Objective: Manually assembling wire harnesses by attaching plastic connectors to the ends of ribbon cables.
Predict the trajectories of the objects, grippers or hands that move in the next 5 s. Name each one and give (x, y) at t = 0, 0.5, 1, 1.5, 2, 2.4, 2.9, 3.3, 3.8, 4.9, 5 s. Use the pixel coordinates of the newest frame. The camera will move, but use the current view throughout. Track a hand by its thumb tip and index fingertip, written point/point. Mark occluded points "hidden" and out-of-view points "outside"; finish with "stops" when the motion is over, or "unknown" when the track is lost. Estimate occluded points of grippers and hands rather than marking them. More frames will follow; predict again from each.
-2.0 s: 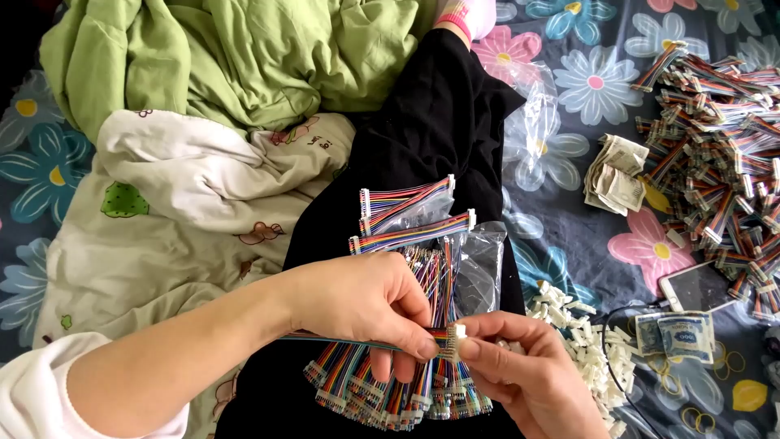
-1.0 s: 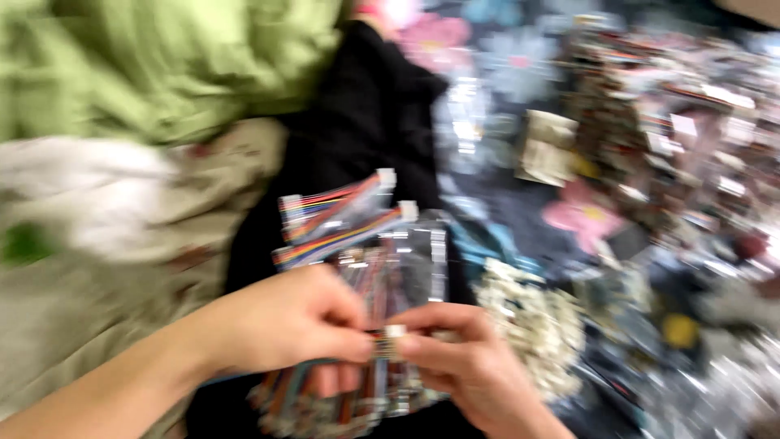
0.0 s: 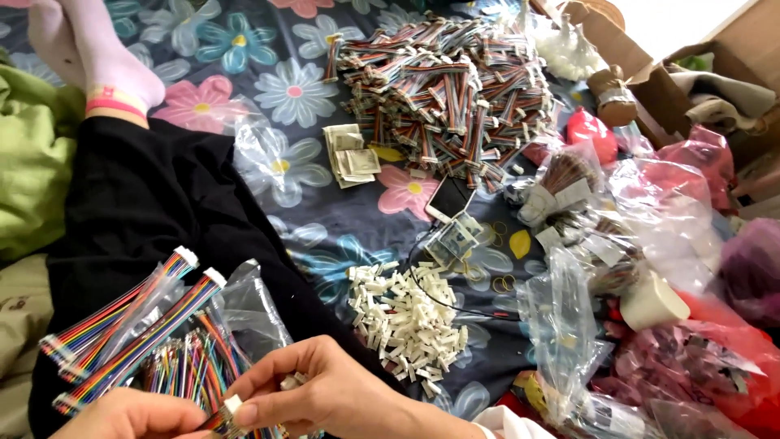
rainbow ribbon cable: (210, 424) outside outside outside outside outside outside outside outside outside outside
white plastic connector: (233, 409) (244, 398) (250, 404) (260, 395) (255, 401) (256, 410) (243, 401) (243, 391) (240, 388) (238, 393) (236, 394)
right hand: (235, 418)/(229, 407) (242, 406)/(240, 400) (254, 405)/(246, 402) (263, 399)/(255, 394) (256, 407)/(253, 401) (253, 415)/(252, 407) (241, 410)/(240, 405) (241, 401)/(240, 391) (242, 392)/(237, 386) (240, 396)/(234, 393) (238, 396)/(233, 394)

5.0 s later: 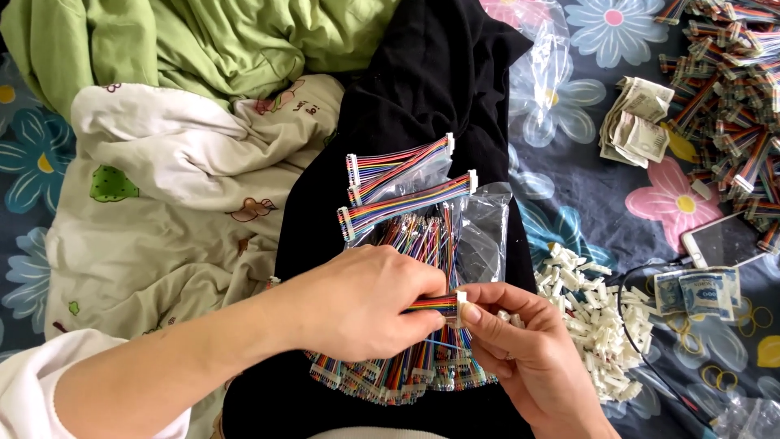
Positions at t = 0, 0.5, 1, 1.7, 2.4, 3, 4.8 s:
rainbow ribbon cable: (372, 302) (365, 304) (368, 296) (379, 286) (384, 272) (386, 279) (396, 137)
white plastic connector: (461, 305) (461, 307) (461, 305) (483, 292) (488, 285) hidden (454, 139)
left hand: (437, 318)/(401, 316) (437, 313)/(409, 315) (437, 311)/(414, 318) (463, 323)/(446, 322) (471, 309)/(460, 307) (473, 305)/(485, 292) (425, 437)/(465, 405)
right hand: (465, 309)/(455, 302) (463, 315)/(453, 304) (463, 314)/(455, 301) (487, 293)/(480, 285) (493, 290)/(485, 278) (497, 292)/(485, 281) (438, 418)/(417, 428)

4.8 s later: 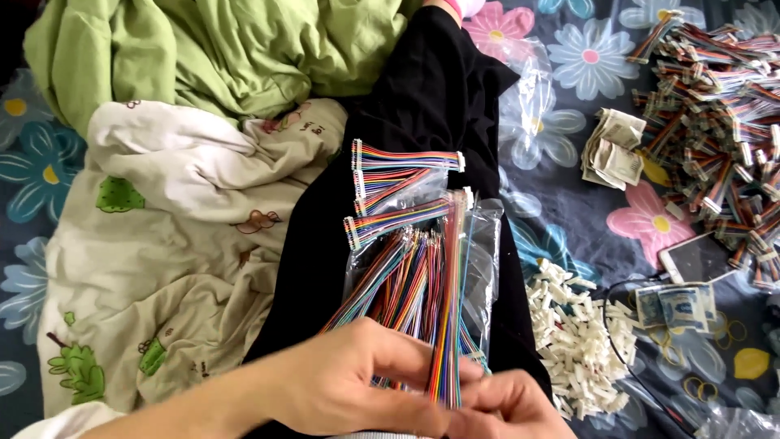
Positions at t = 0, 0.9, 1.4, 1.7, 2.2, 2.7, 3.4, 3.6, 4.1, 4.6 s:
rainbow ribbon cable: (448, 311) (431, 326) (423, 350) (422, 380) (420, 380) (418, 385) (413, 390) stops
left hand: (437, 417)/(468, 397) (459, 282)/(477, 281) (469, 325)/(484, 318) (484, 349)/(489, 361) (475, 346)/(489, 353) (479, 345)/(486, 362) (469, 353)/(470, 369) (468, 356)/(474, 373) (468, 353)/(483, 360) (469, 352)/(485, 364)
right hand: (441, 417)/(421, 428) (434, 409)/(431, 379) unknown

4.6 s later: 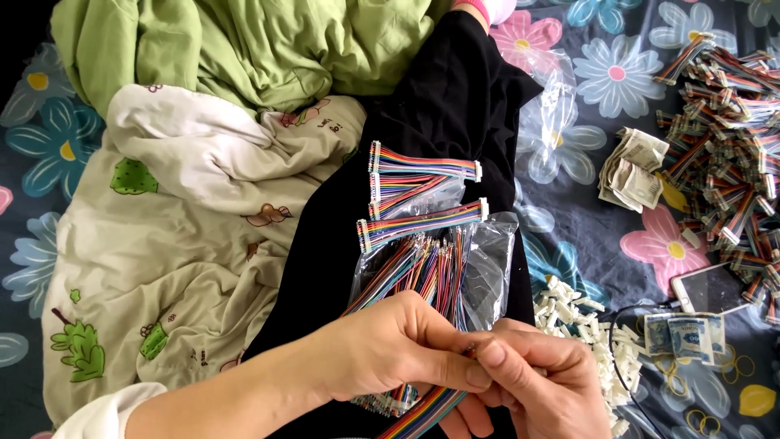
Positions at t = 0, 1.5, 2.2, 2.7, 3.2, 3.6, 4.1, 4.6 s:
rainbow ribbon cable: (424, 412) (382, 379) (381, 384) (362, 363) (359, 364) stops
white plastic connector: hidden (466, 346) (455, 353) (468, 368) (463, 366) (462, 361) (456, 358) (457, 357)
left hand: (486, 375)/(500, 388) (463, 382)/(457, 400) (457, 405)/(447, 418) (450, 381)/(425, 396) (446, 381)/(415, 394) (443, 374)/(415, 384) (440, 377)/(401, 375) (442, 377)/(405, 377)
right hand: (488, 339)/(468, 350) (474, 353)/(450, 330) (461, 361)/(446, 351) (477, 371)/(459, 359) (474, 366)/(456, 351) (469, 367)/(455, 349) (462, 360)/(451, 351) (460, 359)/(450, 354)

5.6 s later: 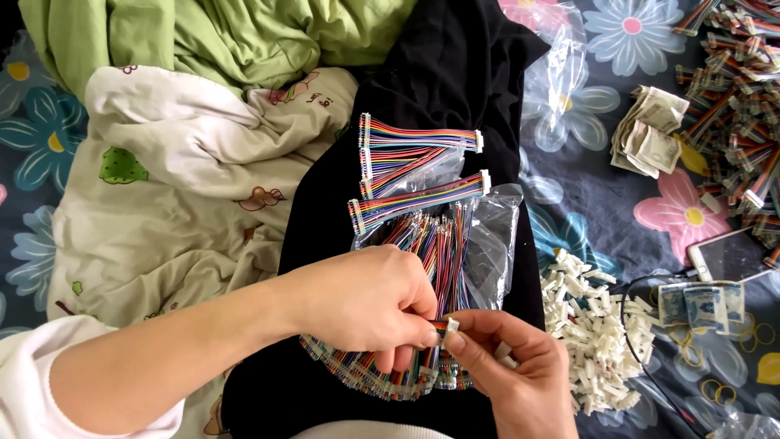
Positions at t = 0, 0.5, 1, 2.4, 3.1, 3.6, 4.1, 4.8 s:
rainbow ribbon cable: (360, 332) (368, 307) (377, 292) (380, 306) (381, 301) (389, 285) (429, 135) (484, 118)
white plastic connector: (451, 329) (464, 315) (475, 308) (476, 315) (473, 317) (480, 308) (496, 130) (538, 114)
left hand: (433, 338)/(396, 356) (441, 325)/(403, 332) (445, 333)/(444, 300) (451, 323)/(428, 315) (453, 307)/(435, 320) (460, 289)/(439, 303) (469, 203)/(472, 139) (448, 160)/(465, 124)
right hand: (447, 335)/(447, 325) (465, 325)/(459, 310) (478, 313)/(468, 308) (481, 321)/(471, 307) (475, 326)/(467, 312) (478, 317)/(470, 308) (552, 254)/(526, 252) (679, 263)/(707, 263)

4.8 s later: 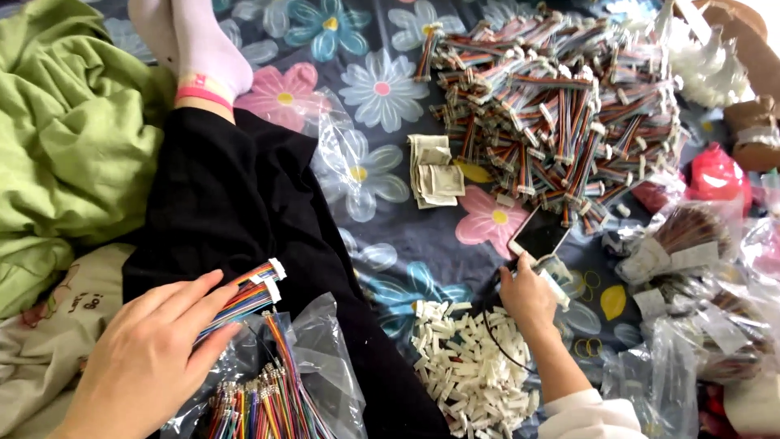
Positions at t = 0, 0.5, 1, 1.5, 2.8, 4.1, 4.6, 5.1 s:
rainbow ribbon cable: (225, 296) (227, 293) (235, 291) (229, 297) (123, 380) stops
white plastic connector: (277, 268) (279, 268) (285, 269) (285, 271) (207, 362) stops
small bunch of ribbon cables with connectors: (232, 312) (232, 312) (232, 312) (226, 306) (103, 431) stops
white smartphone: (540, 234) (541, 233) (518, 256) stops
black charging cable: (490, 332) (491, 331) (483, 369) stops
left hand: (232, 328)/(233, 284) (231, 331)/(235, 288) (233, 331)/(236, 288) (216, 320)/(233, 283) outside outside outside outside
right hand: (505, 268)/(524, 254) (501, 272)/(530, 270) (481, 315)/(488, 330) (512, 295)/(496, 303) outside outside outside unknown

